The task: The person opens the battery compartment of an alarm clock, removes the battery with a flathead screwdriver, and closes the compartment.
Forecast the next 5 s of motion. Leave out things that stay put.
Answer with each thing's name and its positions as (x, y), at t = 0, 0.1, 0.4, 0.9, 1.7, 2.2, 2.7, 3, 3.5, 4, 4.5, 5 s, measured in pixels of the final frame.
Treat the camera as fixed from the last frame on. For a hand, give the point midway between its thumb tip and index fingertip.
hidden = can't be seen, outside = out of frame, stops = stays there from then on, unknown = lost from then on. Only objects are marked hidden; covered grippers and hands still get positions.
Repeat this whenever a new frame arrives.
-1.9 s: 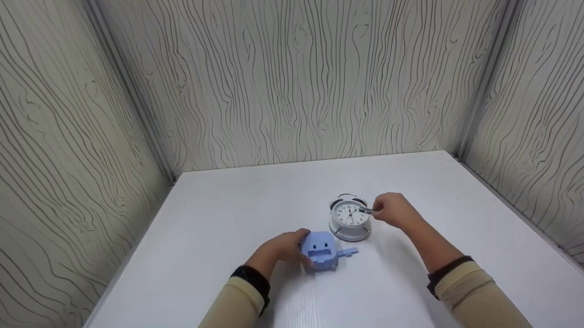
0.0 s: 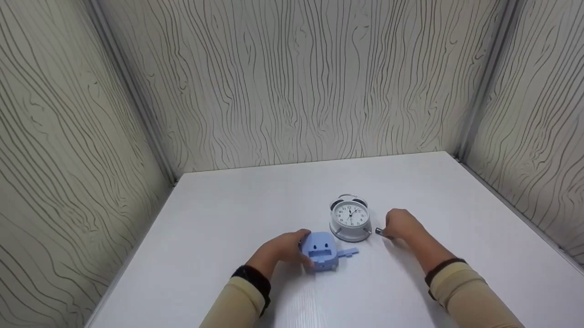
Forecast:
blue battery cover: (349, 252) (349, 252) (349, 252) (349, 252) (343, 254) (341, 253) (342, 246) (339, 236) (320, 252) (315, 256) stops

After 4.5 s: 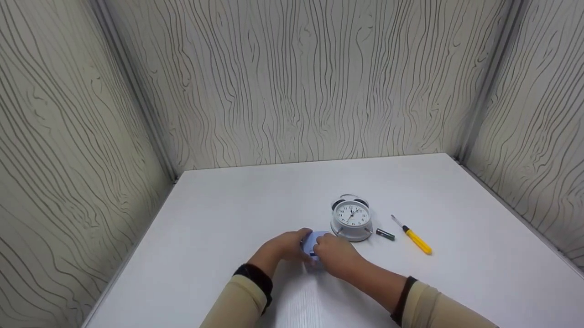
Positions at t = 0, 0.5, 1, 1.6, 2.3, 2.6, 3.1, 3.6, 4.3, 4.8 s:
small blue alarm clock: (313, 248) (314, 248) (314, 248) (314, 247) (317, 249) (317, 248) (316, 249) (316, 249) (317, 249) (317, 235)
blue battery cover: (315, 255) (315, 255) (315, 253) (315, 254) (317, 253) (317, 254) (319, 254) (319, 254) (319, 255) (320, 243)
right hand: (326, 264) (329, 262) (329, 262) (330, 262) (331, 267) (330, 267) (327, 261) (324, 256) (326, 257) (328, 245)

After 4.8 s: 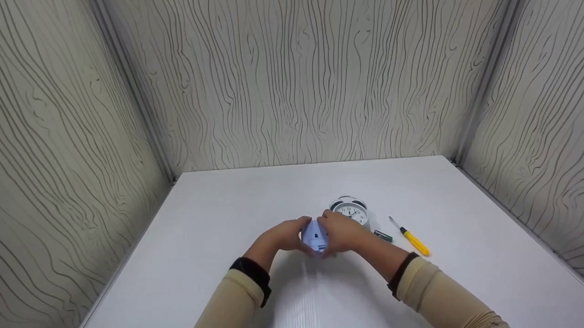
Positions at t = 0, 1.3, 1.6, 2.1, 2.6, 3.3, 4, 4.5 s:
small blue alarm clock: (316, 237) (316, 208) (318, 208) (315, 215) (308, 217) (291, 220) (289, 226) (289, 226)
left hand: (319, 243) (325, 219) (325, 218) (319, 223) (310, 226) (295, 227) (291, 235) (294, 232)
right hand: (326, 247) (327, 215) (328, 215) (325, 222) (317, 224) (295, 227) (295, 234) (300, 234)

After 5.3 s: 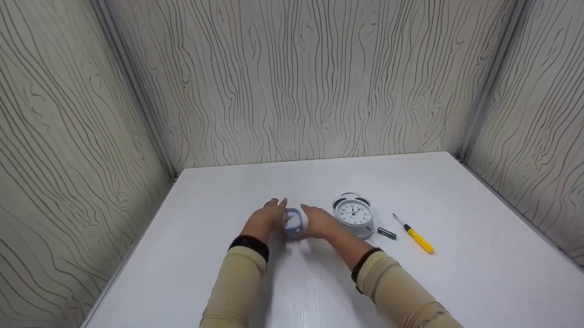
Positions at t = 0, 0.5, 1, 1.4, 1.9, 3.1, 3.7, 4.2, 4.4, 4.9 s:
left hand: (295, 224) (310, 217) (320, 220) (333, 219) (347, 231) (347, 232) (343, 224) (334, 233) (335, 234) (333, 228)
right hand: (304, 227) (336, 223) (363, 219) (371, 217) (368, 222) (368, 227) (362, 220) (356, 228) stops

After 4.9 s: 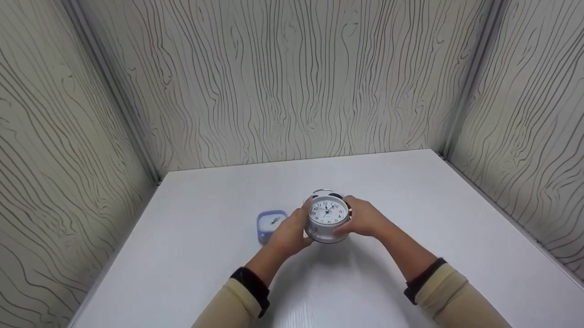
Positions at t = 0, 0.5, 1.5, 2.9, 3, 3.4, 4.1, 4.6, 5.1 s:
white twin-bell alarm clock: (328, 216) (324, 213) (325, 198) (324, 222) (324, 223) (324, 234) (323, 250) stops
left hand: (319, 228) (314, 228) (312, 204) (313, 218) (313, 220) (314, 231) (309, 249) (308, 249) (317, 240)
right hand: (342, 226) (340, 222) (344, 204) (347, 220) (346, 222) (347, 231) (344, 245) stops

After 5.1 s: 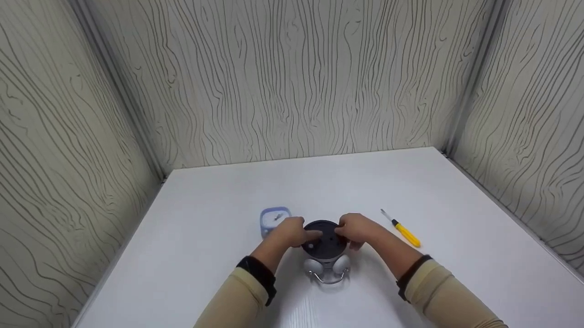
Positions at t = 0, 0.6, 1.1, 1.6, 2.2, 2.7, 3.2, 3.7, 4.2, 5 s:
left hand: (319, 236) (326, 247) (327, 248) stops
right hand: (344, 239) (337, 238) (332, 239) (330, 235) (331, 234) (331, 233) (330, 232) stops

